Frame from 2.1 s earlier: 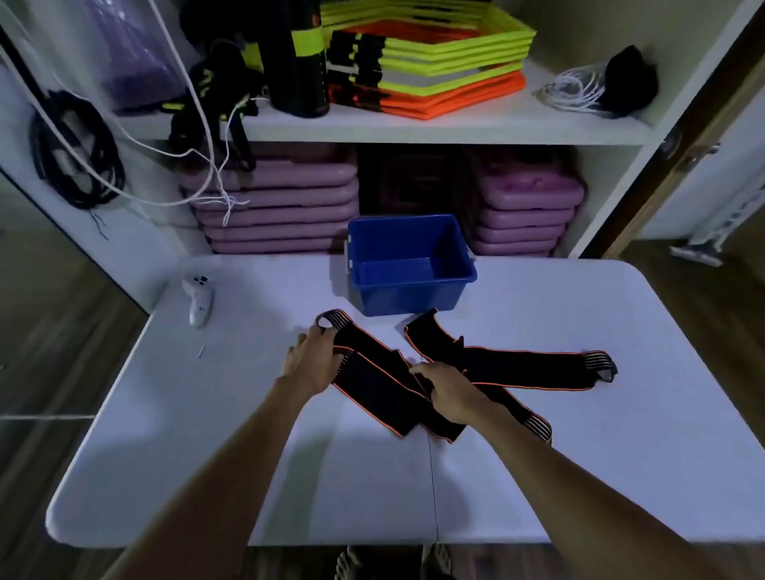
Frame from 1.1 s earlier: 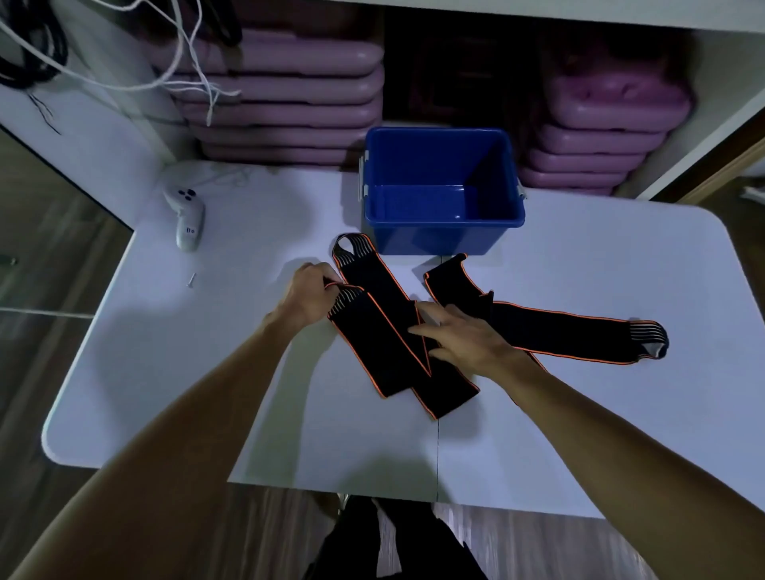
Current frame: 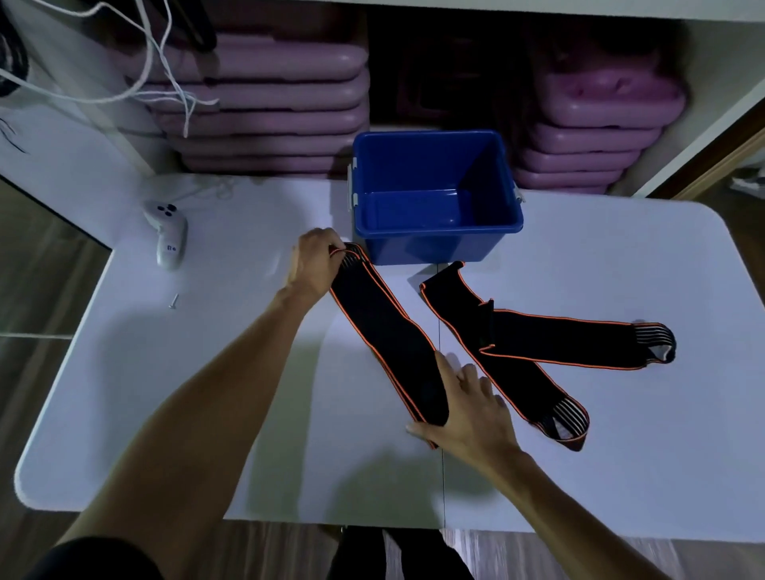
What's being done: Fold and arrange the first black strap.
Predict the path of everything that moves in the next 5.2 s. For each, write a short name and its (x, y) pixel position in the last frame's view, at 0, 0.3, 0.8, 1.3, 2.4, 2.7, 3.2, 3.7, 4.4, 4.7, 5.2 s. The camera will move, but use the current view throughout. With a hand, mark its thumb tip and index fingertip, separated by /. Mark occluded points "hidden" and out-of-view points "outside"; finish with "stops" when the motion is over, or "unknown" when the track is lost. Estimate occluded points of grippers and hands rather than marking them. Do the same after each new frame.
black strap with orange edges: (392, 341) (400, 343) (394, 338) (395, 344) (410, 351) (398, 340) (367, 342) (341, 322) stops
left hand: (335, 254)/(339, 251) (348, 263)/(351, 251) (333, 252)/(326, 225) (340, 264)/(329, 257) (340, 250)/(329, 238) (328, 251)/(318, 249) (293, 261)/(276, 254) (313, 286)/(293, 258) (335, 299)/(316, 273) (328, 288)/(311, 262) (324, 292)/(304, 269)
right hand: (410, 423)/(442, 352) (429, 441)/(455, 383) (442, 448)/(458, 384) (454, 449)/(455, 392) (462, 443)/(471, 405) (440, 435)/(453, 386) (424, 432)/(425, 380) (385, 406)/(389, 359) (379, 414)/(382, 368) (377, 418)/(380, 367) (373, 430)/(380, 374)

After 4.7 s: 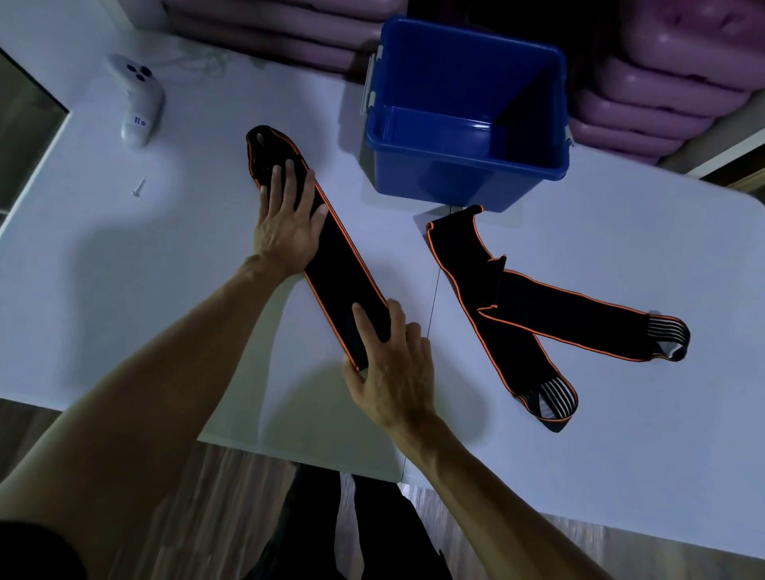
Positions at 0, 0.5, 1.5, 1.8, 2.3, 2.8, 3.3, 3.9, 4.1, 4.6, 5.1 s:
black strap with orange edges: (331, 256) (329, 254) (341, 262) (342, 273) (335, 273) (330, 238) (319, 245) (318, 247) (320, 248) (325, 257) (319, 244)
left hand: (320, 208)/(306, 174) (316, 209)/(296, 179) (344, 213)/(314, 166) (339, 203)/(310, 170) (330, 204)/(302, 171) (332, 248)/(317, 216) (356, 357)/(343, 336) (333, 324)/(329, 340) (333, 326)/(321, 325) (341, 364)/(331, 338) (318, 314)/(317, 326)
right hand: (350, 360)/(364, 307) (344, 372)/(363, 314) (348, 369)/(380, 296) (345, 370)/(377, 302) (343, 375)/(368, 309) (354, 371)/(373, 315) (389, 349)/(378, 319) (362, 313)/(361, 320) (360, 313)/(357, 311) (369, 358)/(368, 315) (355, 303)/(355, 297)

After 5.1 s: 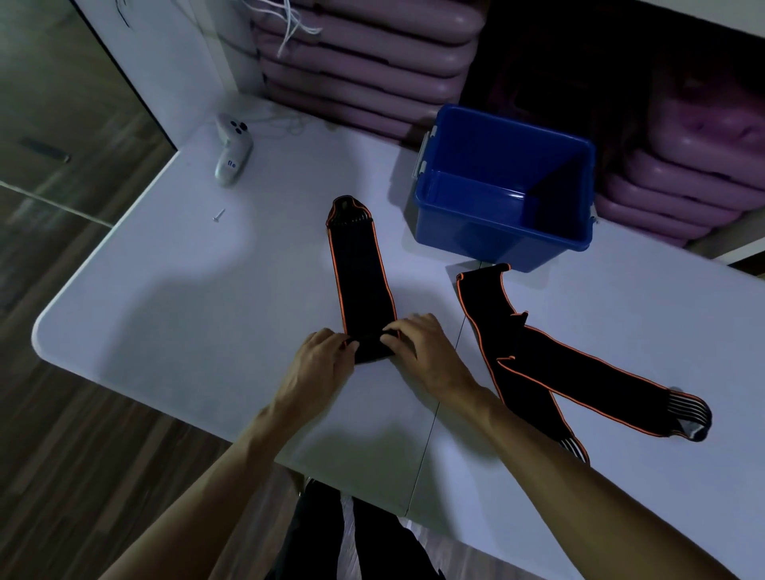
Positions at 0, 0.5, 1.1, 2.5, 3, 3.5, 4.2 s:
black strap with orange edges: (361, 280) (362, 282) (355, 285) (354, 295) stops
left hand: (352, 340)/(347, 351) (350, 335)/(351, 326) (357, 353)/(350, 333) (357, 253)/(347, 239) (351, 251)/(347, 262) (334, 257)/(334, 261) (346, 257)/(346, 243)
right hand: (385, 336)/(385, 331) (376, 343)/(382, 323) (380, 344)/(377, 319) (372, 324)/(365, 313) (369, 324)/(364, 316) stops

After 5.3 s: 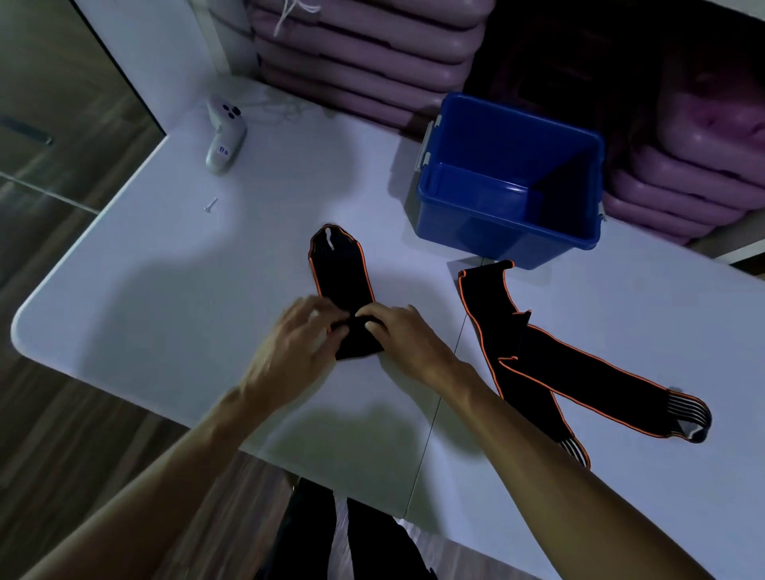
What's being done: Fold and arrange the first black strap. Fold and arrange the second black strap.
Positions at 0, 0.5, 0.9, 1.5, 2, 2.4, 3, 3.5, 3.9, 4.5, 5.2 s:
black strap with orange edges: (343, 289) (346, 295) (346, 308) (346, 307) (347, 299) (369, 314) (429, 268) (434, 253) stops
black strap with orange edges: (604, 385) (604, 385) (604, 385) (604, 385) (604, 385) (604, 385) (604, 385) (604, 385) (604, 385) (594, 391) (475, 344)
left hand: (341, 326)/(342, 311) (343, 355)/(340, 327) (335, 325)/(330, 316) (342, 350)/(327, 313) (338, 297)/(333, 299) (358, 329)/(353, 302) (420, 275)/(417, 257) (421, 274)/(419, 232) (450, 341)/(456, 311) (514, 358)/(521, 319) (394, 452)/(387, 448)
right hand: (371, 320)/(359, 312) (361, 351)/(361, 311) (360, 323)/(362, 312) (361, 340)/(363, 303) (355, 291)/(360, 292) (370, 338)/(374, 294) (436, 285)/(447, 266) (443, 279)/(465, 240) (515, 348)/(533, 320) (674, 433)/(697, 423) (535, 232)/(544, 190)

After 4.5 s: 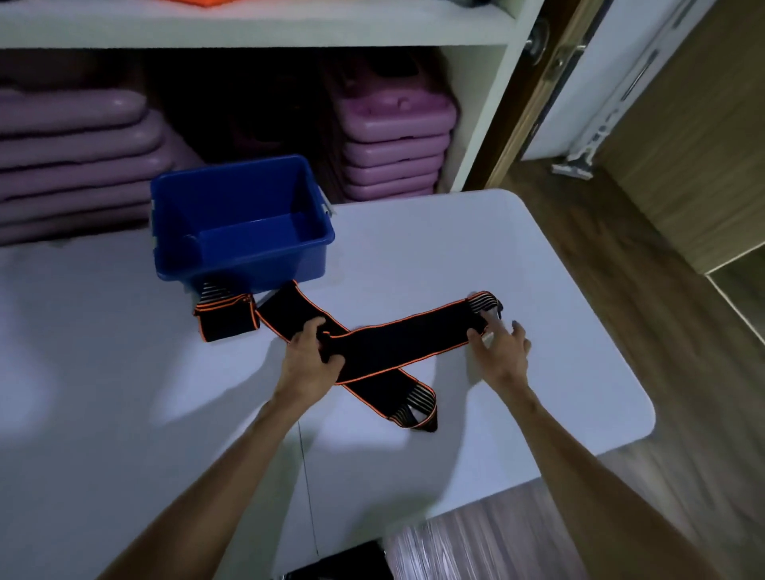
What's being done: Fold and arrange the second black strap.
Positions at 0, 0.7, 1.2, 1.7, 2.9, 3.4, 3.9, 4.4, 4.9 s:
black strap with orange edges: (409, 338) (254, 376) (82, 479) (47, 469) stops
black strap with orange edges: (365, 383) (365, 383) (365, 383) (365, 383) (251, 368) (189, 404) (129, 451) (131, 445) (99, 446)
left hand: (336, 355)/(326, 321) (271, 510)/(261, 512) (180, 541)/outside (282, 414)/(265, 428) (172, 431)/(167, 444) (9, 403)/(11, 376) (16, 364)/(24, 363) (14, 364)/(13, 364) (71, 486)/(47, 488)
right hand: (473, 331)/(485, 313) (261, 258)/(247, 223) (61, 374)/(32, 348) (331, 340)/(313, 333) (289, 293)/(294, 282) (284, 382)/(264, 377) (174, 518)/(151, 511) (189, 566)/(168, 505) (154, 522)/(155, 478)

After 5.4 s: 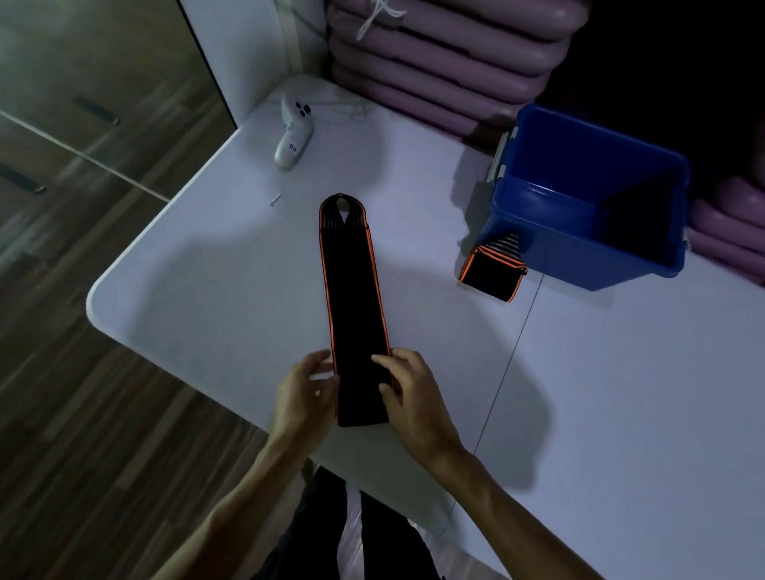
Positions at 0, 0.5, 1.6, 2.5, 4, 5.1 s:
black strap with orange edges: (355, 311) (361, 325) (365, 316) (362, 310) (364, 299) (342, 293)
black strap with orange edges: (355, 309) (360, 324) (359, 311) (360, 302) (361, 293) (347, 289)
left hand: (329, 376)/(330, 352) (377, 279)/(363, 243) (360, 437)/(361, 410) (360, 397)/(352, 389) (343, 347)/(347, 330) (343, 388)/(342, 362)
right hand: (383, 382)/(376, 352) (356, 431)/(347, 379) (386, 421)/(375, 400) (373, 408)/(379, 381) (379, 370)/(379, 357) (374, 347)/(371, 336)

